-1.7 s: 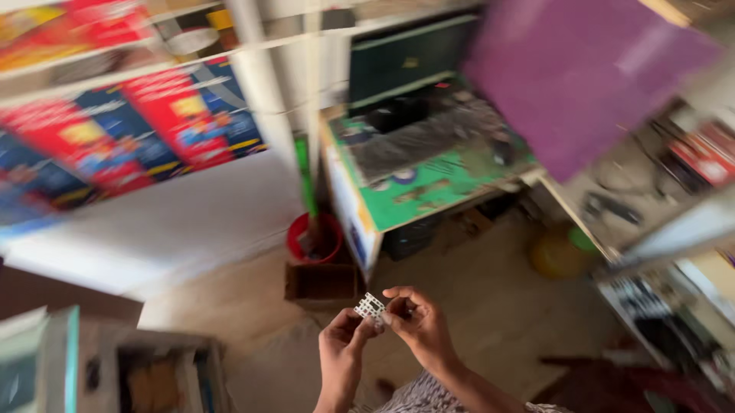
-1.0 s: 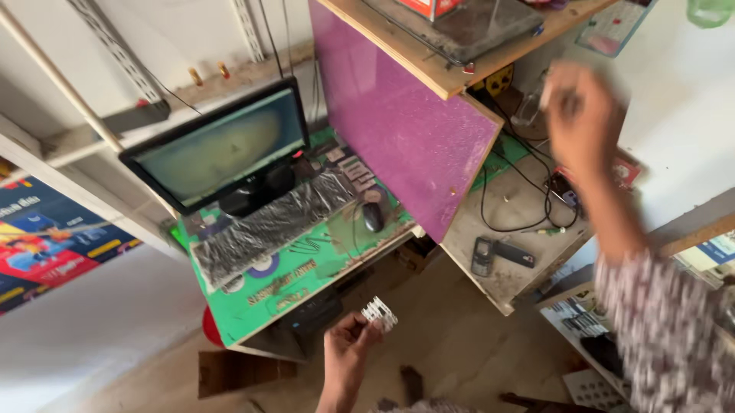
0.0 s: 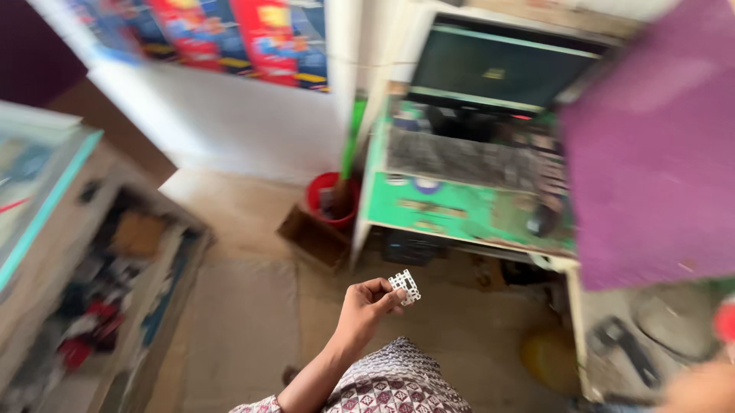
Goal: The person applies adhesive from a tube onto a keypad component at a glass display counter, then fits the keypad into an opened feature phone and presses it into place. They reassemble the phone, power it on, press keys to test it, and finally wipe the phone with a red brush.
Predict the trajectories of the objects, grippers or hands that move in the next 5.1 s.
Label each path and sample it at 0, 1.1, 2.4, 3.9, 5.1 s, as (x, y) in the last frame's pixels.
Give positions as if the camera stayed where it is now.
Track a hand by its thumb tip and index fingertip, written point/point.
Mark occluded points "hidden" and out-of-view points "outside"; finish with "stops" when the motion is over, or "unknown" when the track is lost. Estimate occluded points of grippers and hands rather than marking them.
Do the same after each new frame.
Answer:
white phone keypad membrane: (404, 287) outside outside outside outside
red and white adhesive tube: (726, 324) outside outside outside outside
left hand: (409, 286)/(405, 295) outside outside outside outside
right hand: (671, 327)/(686, 310) outside outside outside outside

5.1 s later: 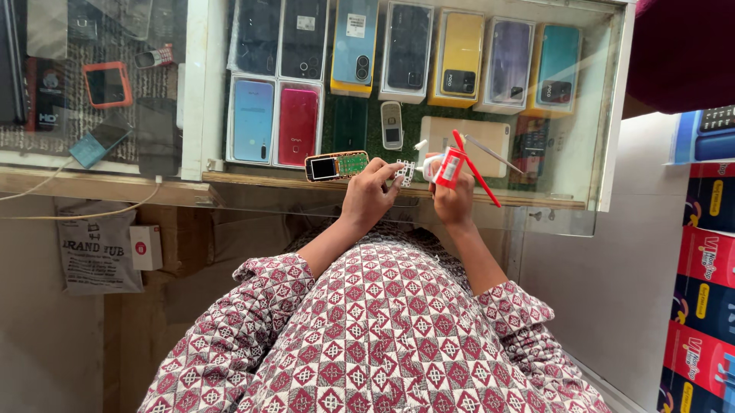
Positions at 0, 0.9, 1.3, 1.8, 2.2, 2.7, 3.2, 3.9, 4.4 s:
red and white adhesive tube: (443, 168) (434, 168) (432, 169) (430, 169) (432, 171) (431, 176) (433, 174) (430, 177) (429, 181)
left hand: (411, 169)/(412, 157) (415, 171)/(413, 164) (414, 172)/(411, 167) stops
right hand: (429, 144)/(420, 150) (423, 149)/(414, 143) (423, 146)/(410, 144) (424, 143)/(410, 142) (422, 146)/(408, 141) (423, 149)/(411, 142) (423, 154)/(409, 147) (420, 161)/(406, 149) (419, 166)/(406, 155)

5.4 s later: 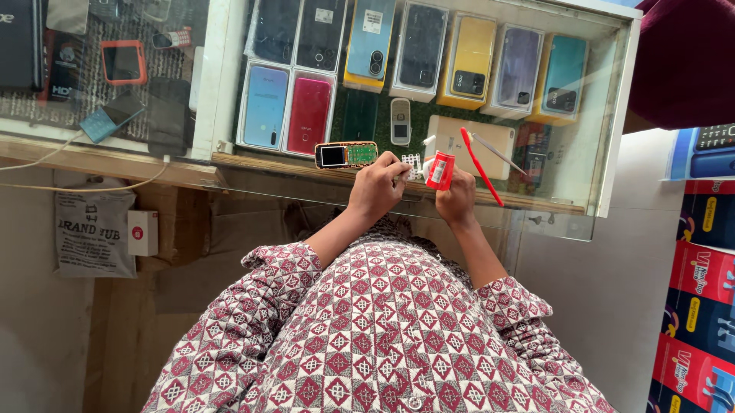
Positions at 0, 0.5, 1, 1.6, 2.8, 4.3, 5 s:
red and white adhesive tube: (439, 171) (439, 171) (440, 172) (439, 174) (480, 175) (477, 170) (446, 164)
left hand: (420, 163)/(422, 155) (420, 162)/(422, 156) (422, 163)/(421, 156) (422, 163)/(421, 156) (422, 162)/(424, 138) (431, 209)/(446, 182) (409, 195)/(419, 166)
right hand: (431, 156)/(417, 143) (430, 156)/(418, 146) (430, 162)/(418, 152) (431, 161)/(420, 151) (478, 139)/(457, 133) (470, 138)/(455, 131) (437, 148)/(430, 137)

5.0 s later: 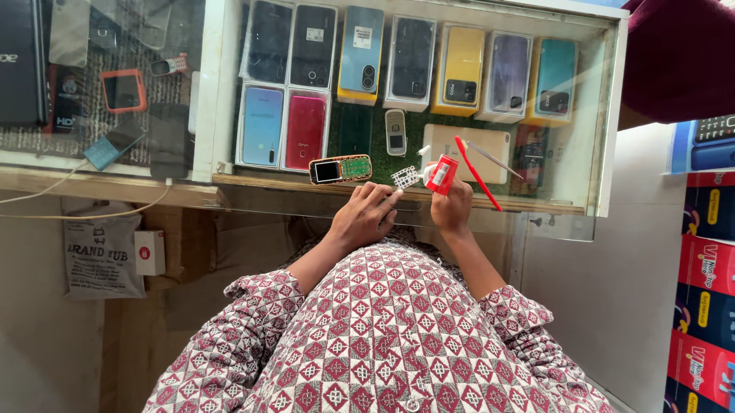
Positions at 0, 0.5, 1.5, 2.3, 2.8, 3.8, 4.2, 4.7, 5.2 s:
red and white adhesive tube: (440, 176) (438, 175) (434, 178) (433, 179) (469, 179) (471, 176) (448, 167) (434, 171) (431, 173)
left hand: (406, 208)/(414, 179) (406, 207)/(415, 178) (402, 208)/(412, 179) (403, 208)/(412, 179) (404, 209)/(411, 177) (410, 193)/(422, 164) (413, 191)/(429, 159) (409, 192)/(425, 162) (403, 196)/(418, 166)
right hand: (429, 161)/(422, 151) (429, 160)/(421, 150) (425, 164)/(416, 152) (423, 166)/(413, 157) (461, 148)/(441, 143) (461, 144)/(443, 140) (435, 145)/(426, 152) (425, 156)/(415, 141) (420, 158)/(412, 140)

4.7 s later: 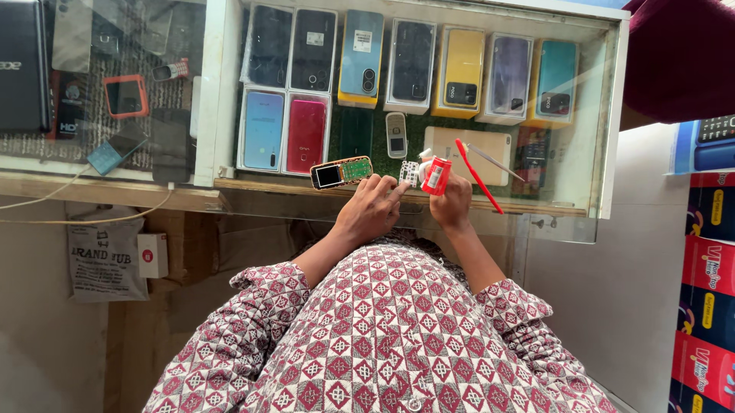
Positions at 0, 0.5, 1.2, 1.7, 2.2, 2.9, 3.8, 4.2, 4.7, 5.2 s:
right hand: (425, 161)/(414, 146) (420, 162)/(412, 144) (423, 159)/(413, 143) (422, 163)/(411, 155) (423, 163)/(410, 150) (420, 169)/(410, 159) (420, 173)/(413, 166) stops

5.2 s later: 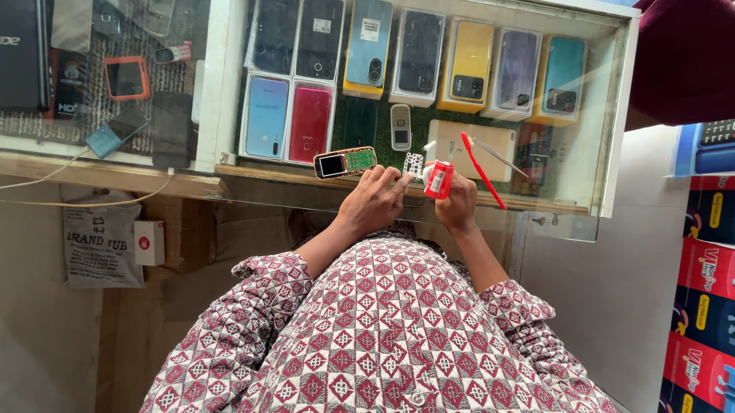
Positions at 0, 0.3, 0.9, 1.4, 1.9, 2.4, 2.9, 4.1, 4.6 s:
white phone keypad membrane: (412, 165) (413, 166) (413, 166) (414, 166) (414, 167) (413, 168) (419, 174) (432, 174) (432, 174)
red and white adhesive tube: (438, 179) (438, 180) (435, 180) (436, 181) (452, 178) (489, 172) (499, 185) (527, 193) (537, 181)
small white tube cap: (428, 146) (428, 146) (428, 146) (428, 146) (428, 146) (428, 146) (428, 146) (439, 139) (441, 127)
left hand: (409, 192)/(423, 163) (409, 191)/(423, 164) (410, 192)/(423, 164) (410, 192)/(423, 164) (410, 193)/(424, 165) (411, 189)/(424, 165) (420, 180)/(424, 173) (459, 134)/(454, 123) (464, 117)/(470, 104)
right hand: (426, 166)/(419, 156) (425, 166)/(419, 159) (423, 168)/(416, 159) (422, 169)/(415, 157) (439, 157)/(424, 155) (485, 138)/(458, 138) (496, 154)/(467, 152) (533, 160)/(494, 152) (538, 157)/(500, 139)

